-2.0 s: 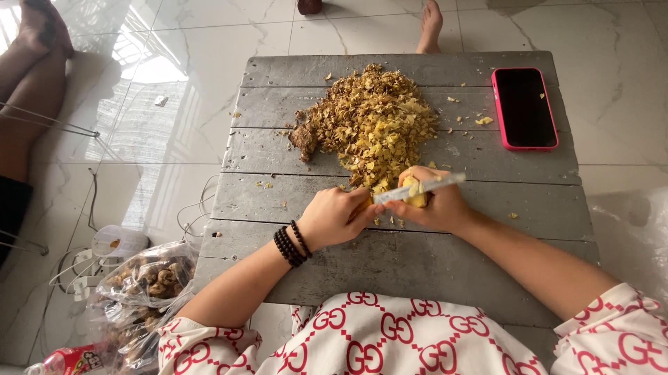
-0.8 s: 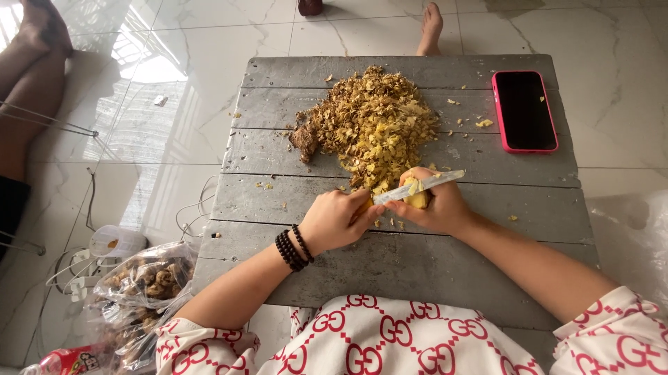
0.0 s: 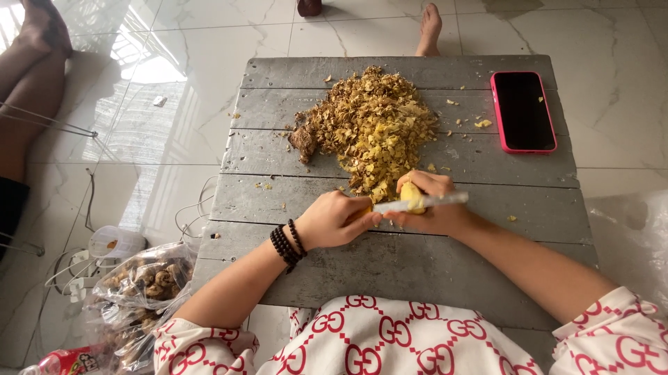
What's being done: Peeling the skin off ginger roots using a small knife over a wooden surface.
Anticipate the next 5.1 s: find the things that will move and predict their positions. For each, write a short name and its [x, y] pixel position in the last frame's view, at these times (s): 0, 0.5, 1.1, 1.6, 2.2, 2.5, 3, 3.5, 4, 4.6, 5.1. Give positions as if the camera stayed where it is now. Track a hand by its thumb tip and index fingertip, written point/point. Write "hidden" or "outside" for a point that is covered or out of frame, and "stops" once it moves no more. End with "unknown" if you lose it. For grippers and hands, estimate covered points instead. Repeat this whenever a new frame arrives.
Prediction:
small knife with yellow handle: [405, 205] [405, 203] [405, 194] [408, 197] [406, 193] [408, 204] [407, 198] [408, 195] [407, 188] [408, 194] [406, 197]
left hand: [378, 214]/[355, 225] [378, 214]/[357, 222] [379, 210]/[359, 221] [382, 212]/[360, 222] [382, 211]/[363, 220] [384, 216]/[363, 225] [383, 212]/[361, 223] [385, 210]/[365, 225] stops

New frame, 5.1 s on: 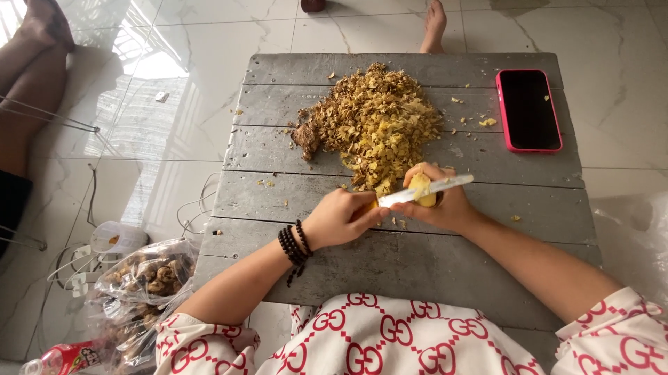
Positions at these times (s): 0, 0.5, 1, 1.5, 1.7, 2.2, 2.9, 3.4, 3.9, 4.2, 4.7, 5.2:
small knife with yellow handle: [409, 195] [410, 195] [409, 195] [407, 191] [407, 205] [407, 189] [409, 192] [407, 188] [405, 185] [393, 170] [389, 163] [393, 169]
peeled yellow ginger piece: [423, 190] [422, 190] [423, 189] [422, 190] [418, 195] [423, 189] [422, 188] [424, 189] [423, 187] [422, 181] [420, 176] [426, 169]
left hand: [387, 208]/[369, 224] [386, 208]/[368, 223] [386, 210]/[365, 223] [383, 208]/[358, 216] [382, 213]/[359, 223] [386, 206]/[367, 220] [386, 208]/[368, 221] [388, 207]/[369, 222] [385, 204]/[367, 214] [378, 191]/[362, 199] stops
right hand: [395, 206]/[407, 186] [396, 206]/[407, 187] [396, 206]/[406, 188] [396, 204]/[408, 191] [393, 212]/[403, 193] [396, 203]/[407, 187] [396, 203]/[405, 186] [395, 200]/[406, 186] [397, 198]/[403, 184] [398, 195]/[413, 165] [417, 177]/[414, 164] [430, 159]/[409, 147]

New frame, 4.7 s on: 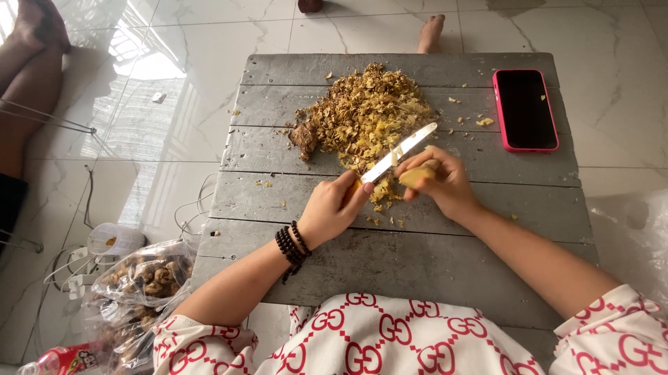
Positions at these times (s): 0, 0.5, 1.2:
small knife with yellow handle: [386, 162] [391, 168] [397, 178]
right hand: [414, 177]/[411, 164] [427, 159]/[406, 147] [415, 176]/[404, 134]

